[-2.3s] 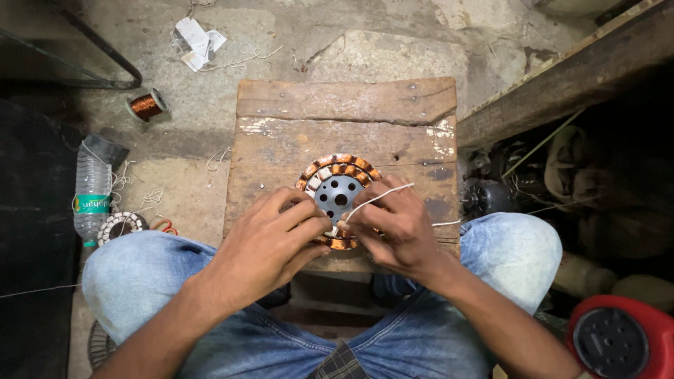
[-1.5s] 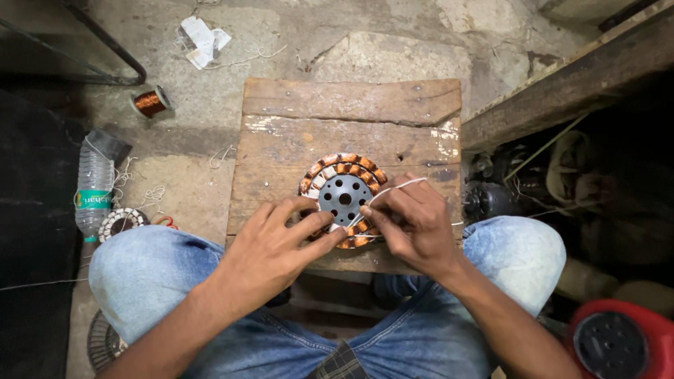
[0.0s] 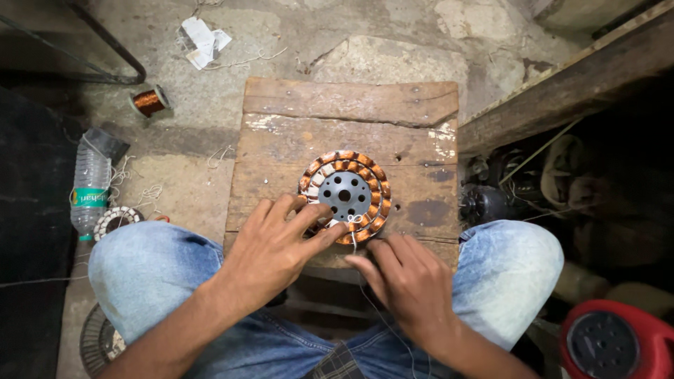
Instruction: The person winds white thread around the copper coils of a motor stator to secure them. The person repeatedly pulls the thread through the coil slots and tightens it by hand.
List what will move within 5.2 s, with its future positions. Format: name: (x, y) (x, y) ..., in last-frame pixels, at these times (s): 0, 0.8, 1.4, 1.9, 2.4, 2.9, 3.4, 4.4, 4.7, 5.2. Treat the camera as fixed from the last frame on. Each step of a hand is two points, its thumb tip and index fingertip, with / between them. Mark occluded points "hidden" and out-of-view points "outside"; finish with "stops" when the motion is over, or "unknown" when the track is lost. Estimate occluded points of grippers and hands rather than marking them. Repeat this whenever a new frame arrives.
white thread: (355, 242) (329, 278) (363, 114) (373, 80) (371, 157) outside (366, 151) (342, 104) (370, 119) (371, 188)
left hand: (306, 245)/(342, 224) (337, 248)/(344, 226) (316, 128)/(311, 129) (296, 84)/(301, 77) (366, 152)/(378, 102) outside (350, 163)/(348, 169) (239, 64)/outside (261, 119)/(280, 113) (344, 200)/(358, 170)
right hand: (353, 260)/(373, 252) (329, 329)/(333, 316) (421, 111)/(408, 121) (460, 67)/(459, 66) (391, 150)/(396, 141) (525, 47)/(527, 48) (392, 154)/(397, 145) (452, 139)/(456, 132) (460, 139)/(468, 130) (395, 186)/(401, 175)

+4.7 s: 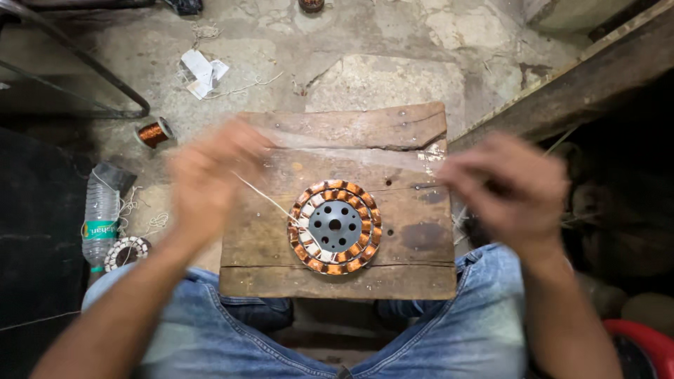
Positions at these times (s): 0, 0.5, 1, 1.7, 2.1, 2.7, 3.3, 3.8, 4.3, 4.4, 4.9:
white thread: (348, 154) (354, 220) (342, 162) (243, 187) (325, 97) (313, 91) (311, 98) (265, 186) (254, 197) (273, 210) (367, 170)
left hand: (240, 160)/(258, 153) (328, 233)/(341, 201) (329, 207)/(322, 164) (321, 223)/(325, 193) (169, 95)/(129, 50) (133, 70)/(141, 77) (169, 93)/(169, 102) (343, 237)/(352, 216) (206, 133)/(221, 134) (261, 159)/(274, 153) (348, 271)/(367, 256)
right hand: (440, 168)/(447, 159) (377, 218)/(382, 206) (392, 204)/(396, 199) (367, 212)/(374, 203) (511, 116)/(513, 118) (505, 117)/(507, 121) (475, 123)/(476, 128) (371, 229)/(373, 217) (450, 148)/(448, 141) (410, 172)/(401, 155) (438, 160)/(420, 142)

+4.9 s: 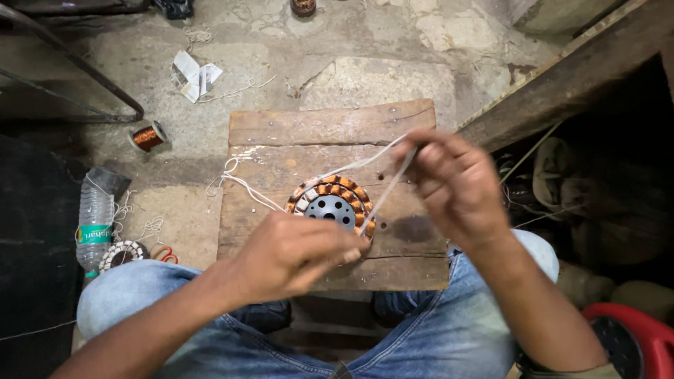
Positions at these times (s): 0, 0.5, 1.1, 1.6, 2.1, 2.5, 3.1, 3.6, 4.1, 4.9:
white thread: (363, 163) (424, 226) (258, 197) (259, 199) (259, 194) (253, 189) (371, 265) (251, 186) (250, 187) (245, 185)
left hand: (346, 262)/(365, 247) (353, 339)/(365, 327) (308, 318)/(295, 279) (345, 277)/(343, 262) (333, 250)/(328, 246) (319, 232)/(320, 234) (290, 211)/(294, 192) (334, 246)/(335, 229) (337, 239)/(340, 229) (337, 242)/(342, 227)
right hand: (432, 152)/(414, 136) (489, 122)/(494, 91) (374, 263)/(363, 251) (371, 259)/(365, 247) (381, 229)/(390, 196) (369, 227)/(372, 212) (377, 227)/(381, 218) (371, 235)/(373, 227) (361, 240)/(363, 232) (361, 234)/(360, 225)

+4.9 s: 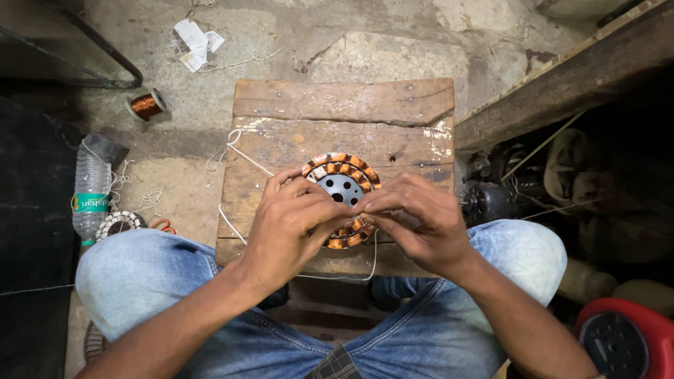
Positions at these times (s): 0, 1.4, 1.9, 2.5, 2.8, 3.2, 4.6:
white thread: (251, 161) (251, 163) (252, 167) (261, 170) (350, 233) (349, 248) (286, 242)
left hand: (343, 225)/(350, 209) (330, 222)/(332, 210) (336, 250)/(339, 228) (335, 257)/(341, 241) (348, 287)/(356, 272) (328, 283)/(335, 281) (315, 297)/(329, 294)
right hand: (369, 218)/(369, 207) (374, 191)/(362, 177) (360, 198)/(354, 185) (351, 236)/(347, 222) outside/(305, 371) (362, 269)/(368, 245) (362, 295)/(344, 276)

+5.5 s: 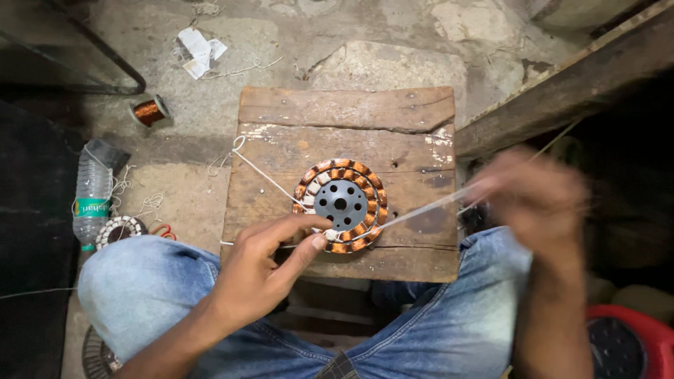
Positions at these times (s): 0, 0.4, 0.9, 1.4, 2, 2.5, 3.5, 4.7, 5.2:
white thread: (416, 213) (386, 223) (422, 208) (466, 194) (456, 196) (376, 236) (416, 214) (453, 189) (411, 211)
left hand: (321, 243)/(324, 226) (323, 251)/(329, 234) (320, 244)/(324, 232) (311, 238)/(314, 226) (294, 226)/(296, 215) (294, 230)/(296, 217) (301, 233)/(303, 218) (286, 215)/(289, 218) (295, 220)/(303, 211)
right hand: (485, 193)/(481, 189) (411, 231)/(410, 202) (479, 160)/(496, 143) (616, 125)/(615, 124) (564, 148)/(560, 152) (430, 237)/(424, 220) (455, 183)/(469, 159) (551, 142)/(550, 141) (483, 189)/(474, 184)

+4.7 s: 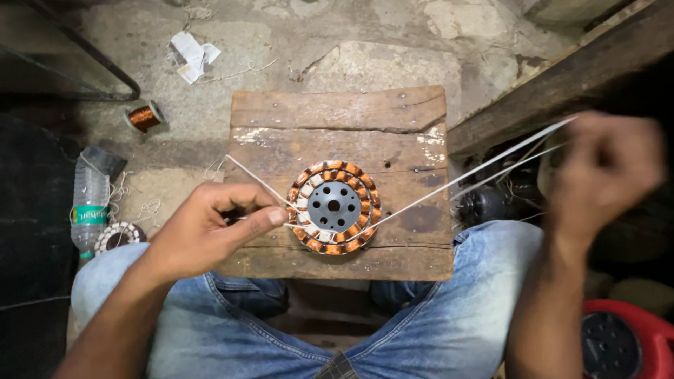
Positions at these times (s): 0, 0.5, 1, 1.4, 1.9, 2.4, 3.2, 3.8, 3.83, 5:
white thread: (442, 188) (403, 211) (365, 233) (387, 229) (442, 189) (416, 218) (437, 208) (455, 196) (445, 186) (347, 178)
left hand: (278, 218)/(282, 221) (287, 223)/(296, 214) (294, 225)/(303, 216) (289, 217)/(298, 210) (293, 225)/(302, 212) (291, 225)/(300, 214) (284, 226)/(294, 219) (273, 248)/(287, 234) (272, 247)/(287, 238) (300, 197)/(302, 187)
right hand: (537, 139)/(536, 138) (473, 187)/(464, 182) (400, 233)/(402, 222) (436, 205)/(440, 183) (554, 126)/(571, 116) (488, 195)/(482, 194) (531, 145)/(543, 132) (571, 133)/(572, 133) (570, 135)/(576, 131) (344, 228)/(337, 219)

